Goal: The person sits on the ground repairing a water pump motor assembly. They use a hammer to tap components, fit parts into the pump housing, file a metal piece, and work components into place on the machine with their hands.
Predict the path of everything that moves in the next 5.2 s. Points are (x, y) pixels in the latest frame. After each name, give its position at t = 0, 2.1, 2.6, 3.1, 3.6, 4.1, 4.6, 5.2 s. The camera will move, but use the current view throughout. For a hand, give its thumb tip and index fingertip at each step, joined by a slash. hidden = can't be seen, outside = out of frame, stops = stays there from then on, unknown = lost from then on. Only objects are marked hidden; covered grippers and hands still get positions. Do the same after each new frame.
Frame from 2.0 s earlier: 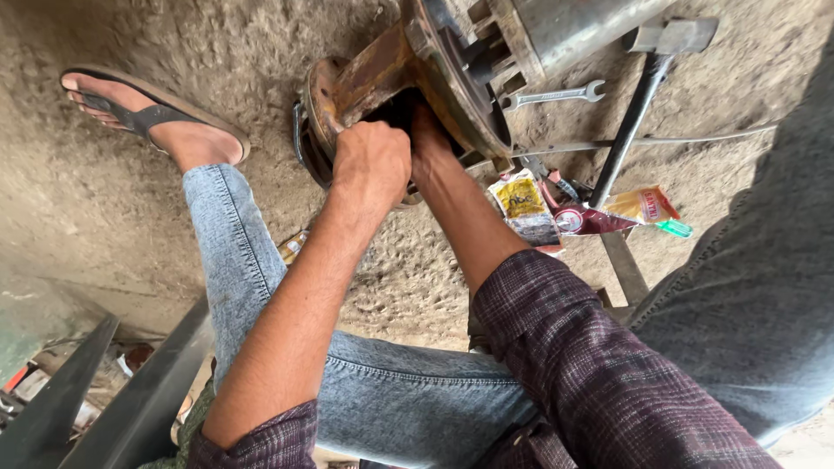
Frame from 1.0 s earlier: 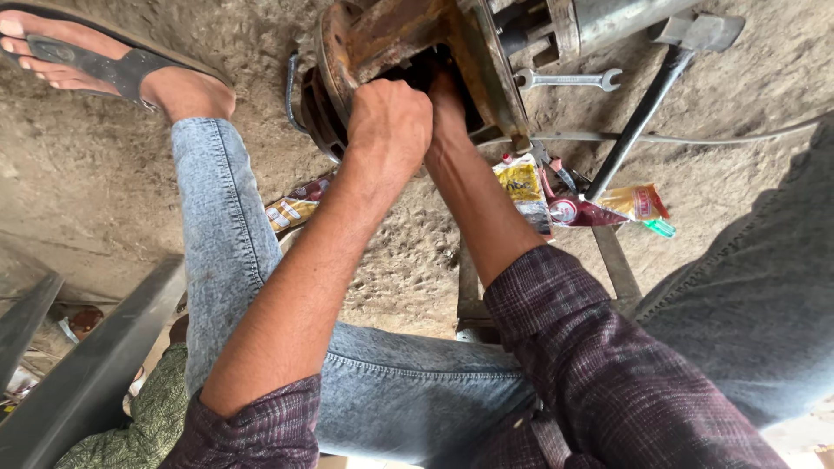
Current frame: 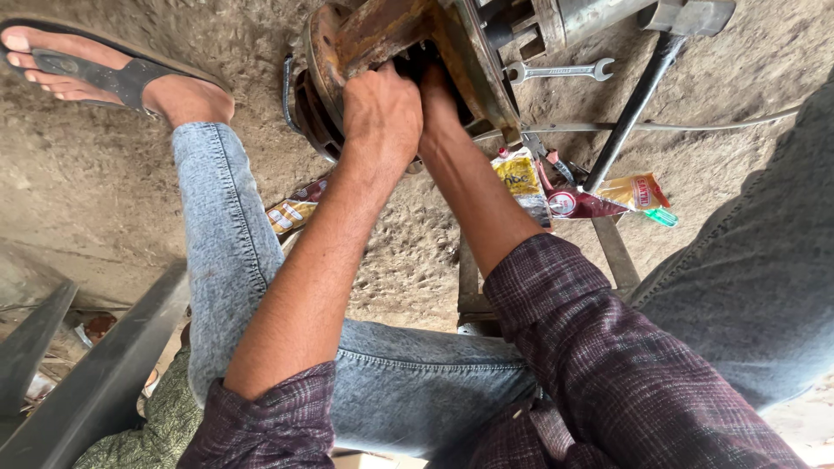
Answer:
left hand: (401, 120)/(379, 116) (215, 266)/(200, 268) unknown

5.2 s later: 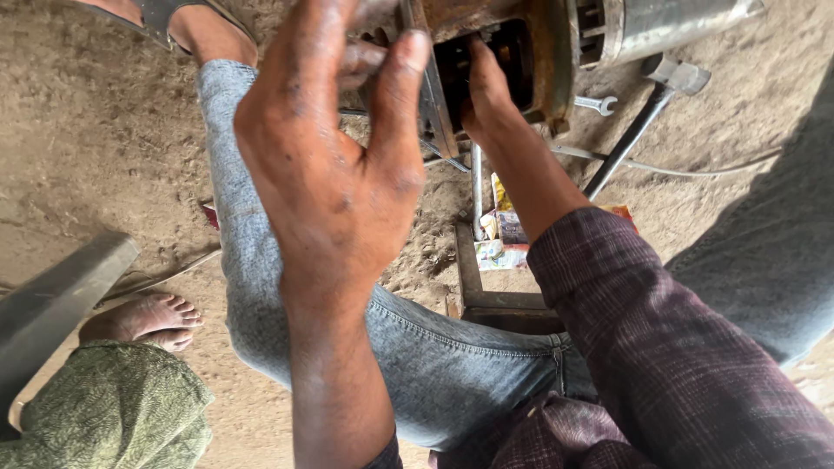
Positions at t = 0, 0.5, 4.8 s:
left hand: (402, 65)/(381, 5) (404, 76)/(388, 49) (384, 105)/(371, 69)
right hand: (476, 29)/(442, 37) (468, 28)/(442, 38) (456, 71)/(467, 49)

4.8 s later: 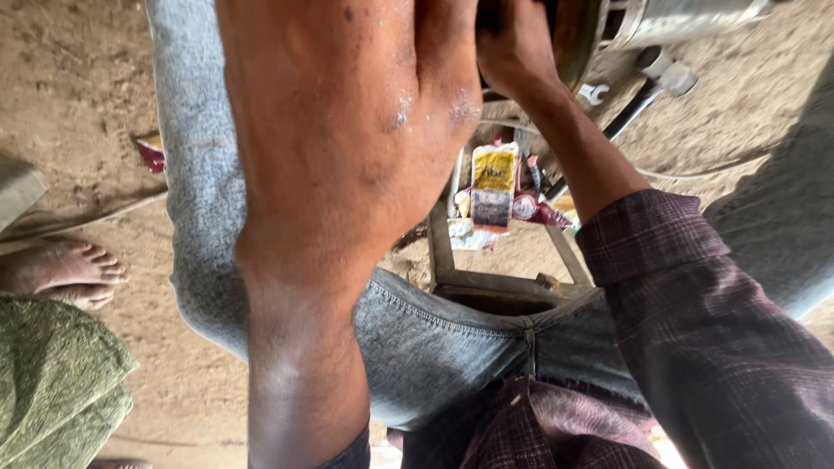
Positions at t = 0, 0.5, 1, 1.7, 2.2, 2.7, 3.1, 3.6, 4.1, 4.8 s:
left hand: (428, 19)/outside (433, 3)/outside (439, 13)/outside (398, 40)/outside (401, 23)/outside (432, 17)/outside (476, 2)/outside (408, 30)/outside (400, 14)/outside (413, 19)/outside
right hand: (459, 26)/(473, 4) (474, 17)/(486, 1) (468, 23)/(478, 12) (470, 18)/(473, 3) (477, 17)/outside (461, 13)/(472, 6) (471, 45)/(481, 36) (480, 21)/(488, 11) (451, 36)/(457, 26) (461, 39)/(459, 26)

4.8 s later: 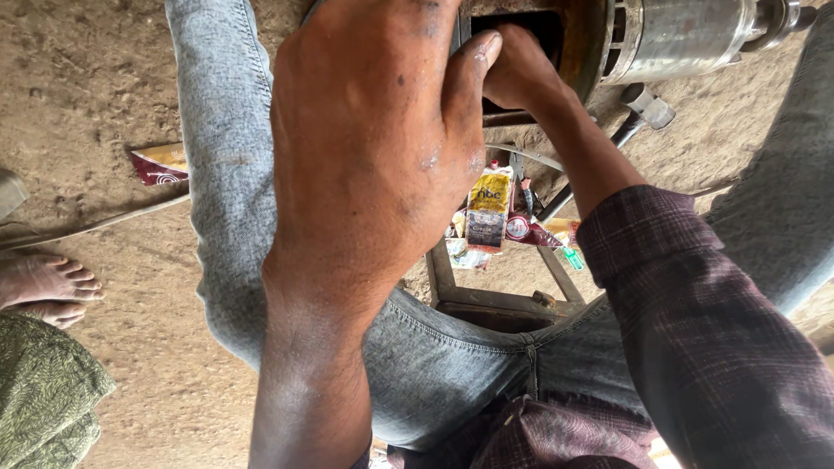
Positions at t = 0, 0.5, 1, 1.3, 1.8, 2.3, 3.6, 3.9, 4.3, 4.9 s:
grey packing rope strip: hidden hidden hidden hidden hidden hidden (677, 190) (640, 185) (624, 172) (599, 104)
left hand: (474, 52)/outside (482, 61)/(463, 11) (502, 51)/outside (472, 73)/(464, 17) (482, 98)/(458, 54) unknown
right hand: (467, 70)/(464, 57) (456, 71)/(457, 39) (475, 78)/(476, 51) (482, 81)/(482, 43) (479, 82)/(486, 56) (545, 94)/(551, 81) outside/(811, 193) (744, 183)/(732, 174) (628, 198)/(618, 173) (636, 104)/(644, 84)

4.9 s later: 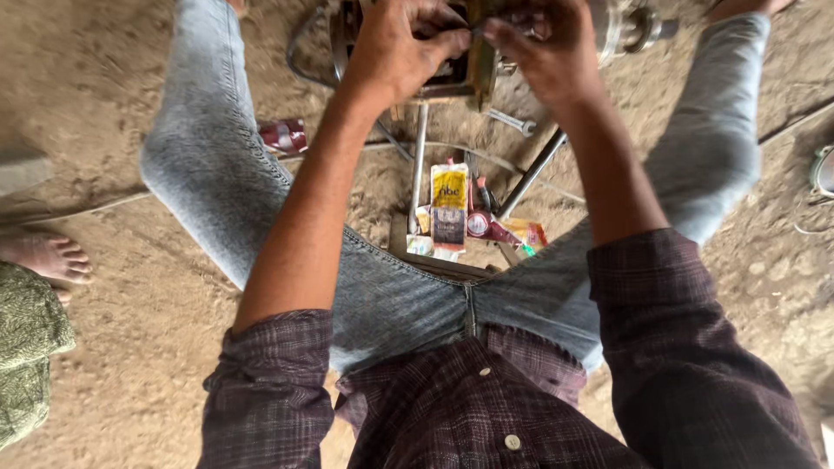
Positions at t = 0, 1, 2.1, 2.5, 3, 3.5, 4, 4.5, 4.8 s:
hammer with dark metal handle: (538, 164) (559, 136) (430, 64) (440, 59) (484, 8) (440, 80) (465, 59) (428, 64) (482, 13)
grey packing rope strip: (474, 31) (385, 33) (373, 25) (386, 31) (391, 26) (375, 21) (394, 28) (376, 28) (392, 27)
left hand: (462, 39)/(454, 24) (377, 45)/(375, 23) (391, 35)/(384, 18) (389, 31)/(382, 24) (388, 25)/(375, 19) (392, 21)/(381, 10) (387, 25)/(381, 19) (386, 23)/(378, 28) (384, 22)/(377, 17)
right hand: (499, 28)/(504, 15) (548, 112)/(556, 124) (406, 76)/(409, 85) (411, 70)/(414, 84) (459, 35)/(456, 42) (419, 98)/(424, 107) (437, 89)/(438, 92) (403, 87)/(412, 97) (452, 40)/(449, 39)

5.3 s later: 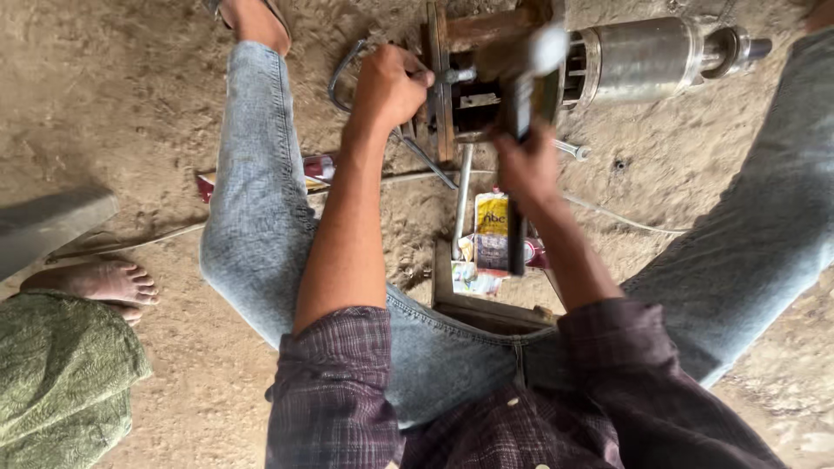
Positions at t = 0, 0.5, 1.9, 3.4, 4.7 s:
hammer with dark metal handle: (519, 109) (507, 122) (519, 115) (530, 179) (584, 196)
grey packing rope strip: (443, 77) (434, 79) (428, 78) (456, 16) (524, 92)
left hand: (435, 71)/(432, 68) (433, 73)/(427, 70) (431, 67)/(425, 67) (455, 6)/(442, 4) (518, 95)/(516, 87)
right hand: (493, 125)/(494, 127) (485, 138)/(488, 137) (484, 137)/(483, 139) (516, 177)/(526, 169) (537, 99)/(533, 102)

